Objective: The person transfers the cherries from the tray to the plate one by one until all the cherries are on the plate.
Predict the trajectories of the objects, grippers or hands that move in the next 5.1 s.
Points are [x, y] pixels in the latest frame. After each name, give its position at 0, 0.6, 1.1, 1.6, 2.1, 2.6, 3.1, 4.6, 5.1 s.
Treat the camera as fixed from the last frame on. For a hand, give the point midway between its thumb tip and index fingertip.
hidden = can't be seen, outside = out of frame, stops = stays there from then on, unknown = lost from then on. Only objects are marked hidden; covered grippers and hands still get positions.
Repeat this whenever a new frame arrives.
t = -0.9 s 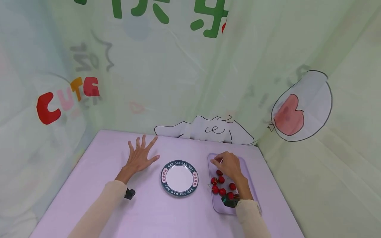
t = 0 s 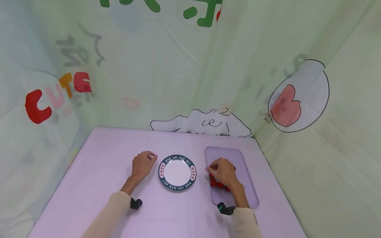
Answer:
pair of red cherries: [213, 180] [213, 180] [213, 180] [213, 180] [213, 180] [211, 172] [211, 173] [202, 167] [194, 167]
left hand: [165, 155] [168, 162] stops
right hand: [216, 169] [215, 177] [213, 180] [213, 181] [213, 182] [215, 180] [217, 177] [215, 164] [206, 163]

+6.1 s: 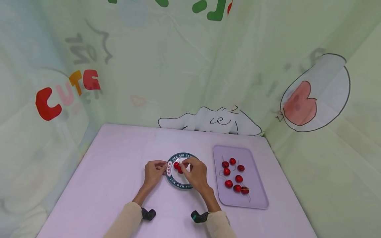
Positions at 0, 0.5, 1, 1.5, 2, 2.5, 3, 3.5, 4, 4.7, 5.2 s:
pair of red cherries: [227, 178] [227, 178] [227, 178] [227, 178] [227, 178] [227, 178] [227, 178] [227, 178] [225, 171] [227, 176] [223, 169]
right hand: [191, 163] [187, 168] [185, 169] [187, 169] [189, 170] [198, 168] [219, 168] [229, 173] [228, 174] [236, 168] [236, 163]

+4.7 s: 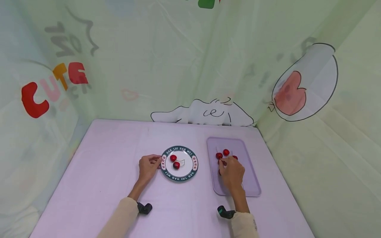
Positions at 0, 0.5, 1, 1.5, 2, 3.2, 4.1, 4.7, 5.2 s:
pair of red cherries: [221, 168] [218, 161] [205, 159] [191, 159] stops
right hand: [229, 160] [230, 155] [217, 152] [202, 152] [199, 153] [210, 152] [227, 146] [225, 144] [224, 145]

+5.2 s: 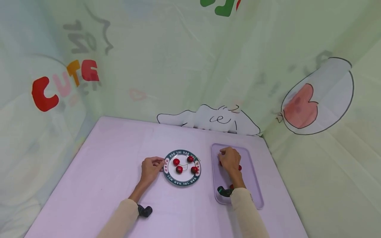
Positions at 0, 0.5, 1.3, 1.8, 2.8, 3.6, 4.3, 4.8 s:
single red cherry: [221, 163] [223, 164] [215, 157] [203, 158] [190, 165] stops
right hand: [229, 152] [231, 152] [231, 150] [218, 151] [207, 157] [225, 158] [258, 184] [255, 188]

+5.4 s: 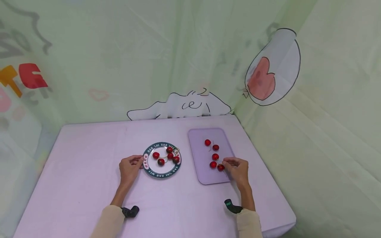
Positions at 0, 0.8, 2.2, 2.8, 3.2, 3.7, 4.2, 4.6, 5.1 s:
pair of red cherries: [214, 161] [200, 153] [165, 148] [163, 151] stops
right hand: [232, 161] [219, 149] [183, 143] [180, 145] [179, 145] [196, 146] [228, 158] [235, 167] [235, 172]

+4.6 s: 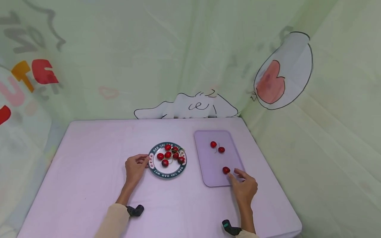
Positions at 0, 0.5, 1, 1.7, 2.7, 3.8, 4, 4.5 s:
single red cherry: [226, 170] [226, 170] [228, 169] [195, 158] [173, 165] stops
right hand: [241, 171] [241, 176] [242, 173] [212, 157] [189, 164] [225, 148] stops

